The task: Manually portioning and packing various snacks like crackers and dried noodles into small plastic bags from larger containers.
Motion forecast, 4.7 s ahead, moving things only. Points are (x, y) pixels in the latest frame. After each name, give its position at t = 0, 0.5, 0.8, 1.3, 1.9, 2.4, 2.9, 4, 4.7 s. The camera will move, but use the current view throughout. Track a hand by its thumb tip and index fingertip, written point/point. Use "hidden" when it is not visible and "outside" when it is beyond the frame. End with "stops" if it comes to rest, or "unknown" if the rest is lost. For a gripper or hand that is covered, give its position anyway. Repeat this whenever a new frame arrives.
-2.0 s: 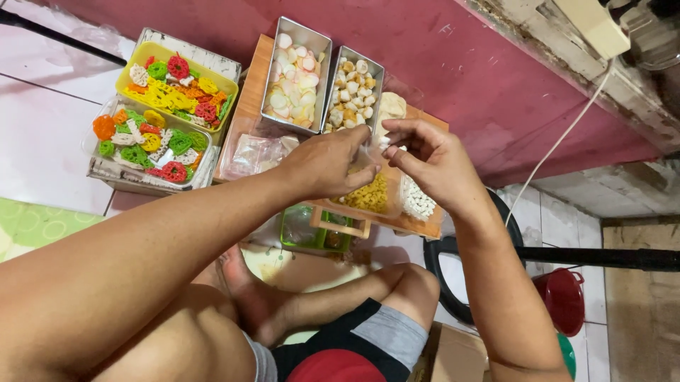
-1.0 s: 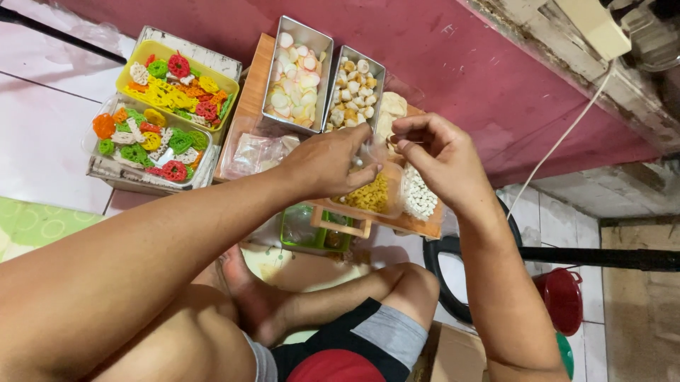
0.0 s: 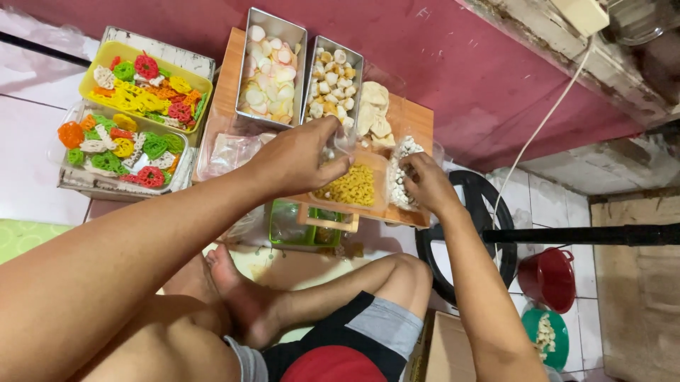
small clear plastic bag: (340, 144) (337, 150) (338, 158) (347, 168) (350, 160) (347, 160) (342, 149) stops
pinch of white puffed snacks: hidden (415, 169) (418, 169) (367, 160) (357, 158) hidden hidden hidden hidden
left hand: (343, 163)/(334, 141) (341, 167)/(335, 146) (342, 172)/(336, 150) (349, 182)/(340, 160) (348, 183)/(339, 159) (348, 182)/(339, 158) (343, 168)/(338, 146) (333, 169)/(328, 145) (346, 179)/(340, 142)
right hand: (407, 181)/(401, 165) (417, 176)/(417, 160) (415, 174)/(422, 156) (374, 179)/(374, 152) (369, 171)/(367, 153) (366, 163)/(365, 149) (370, 156)/(372, 142) (364, 153)/(366, 142) (355, 157)/(352, 158)

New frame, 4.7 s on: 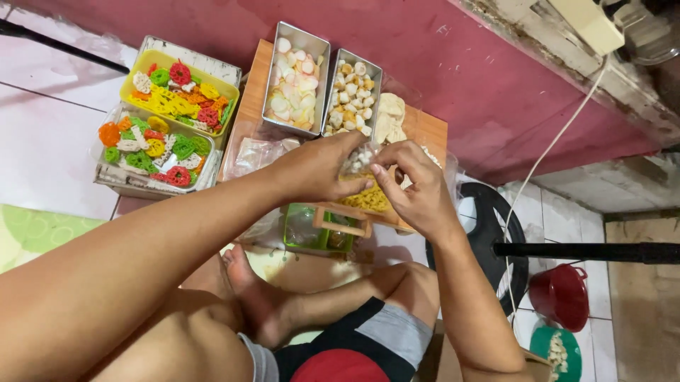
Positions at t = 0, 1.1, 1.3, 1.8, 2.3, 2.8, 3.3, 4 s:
small clear plastic bag: (361, 160) (398, 247) (383, 253) (349, 259) (328, 303) (311, 312) (291, 212) hidden
left hand: (365, 185)/(360, 151) (386, 238)/(385, 229) (363, 247)/(365, 245) (324, 268)/(326, 269) (308, 291)/(305, 291) (303, 300)/(285, 294) (124, 367)/(125, 344) (250, 223)/(259, 220)
right hand: (375, 165)/(373, 166) (419, 241)/(413, 232) (405, 248)/(397, 241) (368, 267)/(376, 244) (354, 291)/(363, 260) (350, 295)/(360, 293) (302, 219)/(306, 217) (277, 230)/(273, 213)

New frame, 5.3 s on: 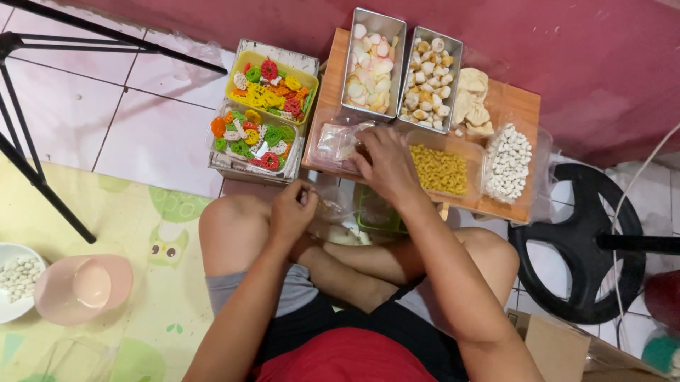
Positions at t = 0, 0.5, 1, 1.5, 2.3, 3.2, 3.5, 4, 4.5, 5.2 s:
clear sachet of red-brown seasoning: hidden hidden (363, 143) (340, 148) (331, 146) (321, 196) hidden hidden hidden hidden
left hand: (313, 194)/(311, 193) (310, 192)/(310, 191) (309, 189)/(309, 190) (310, 191)/(309, 191) (311, 192)/(310, 190) (307, 190)/(309, 189) (307, 190)/(309, 189) (304, 189)/(309, 189) (304, 190)/(306, 188) (290, 174)/(294, 174)
right hand: (354, 155)/(357, 136) (356, 151)/(362, 145) (383, 131)/(384, 126) (345, 144)/(353, 139) (339, 145)/(341, 137) (330, 201)/(332, 195) (329, 203)/(327, 187) (324, 206)/(324, 204) (324, 205)/(327, 201) (337, 211)/(343, 212)

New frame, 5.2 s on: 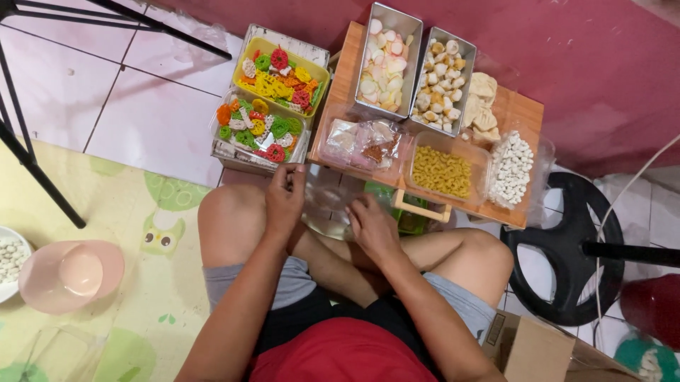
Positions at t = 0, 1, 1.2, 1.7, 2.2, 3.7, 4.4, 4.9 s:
large clear zip bag of snacks: (326, 204) (345, 207) (384, 206) (460, 205) (417, 203) (361, 202) (345, 214) (350, 213)
left hand: (300, 171)/(304, 170) (300, 173)/(303, 173) (299, 176)/(301, 175) (311, 180)/(313, 181) (309, 180)/(310, 180) (313, 182)/(321, 181) (334, 196)/(327, 195) (329, 193)/(331, 192)
right hand: (346, 211)/(352, 211) (367, 221)/(366, 220) (436, 222)/(430, 221) (527, 225)/(510, 224) (455, 226)/(449, 223) (388, 221)/(386, 219) (361, 221)/(359, 218) (374, 221)/(371, 216)

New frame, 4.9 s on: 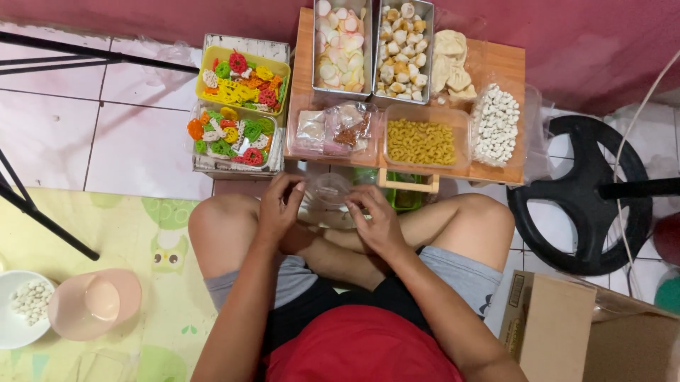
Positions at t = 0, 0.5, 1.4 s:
large clear zip bag of snacks: (325, 199) (355, 210) (372, 227)
left hand: (301, 184)/(305, 182) (330, 197)/(329, 192) (344, 193)/(343, 194)
right hand: (349, 203)/(345, 199) (387, 197)/(383, 191) (412, 209)/(416, 212)

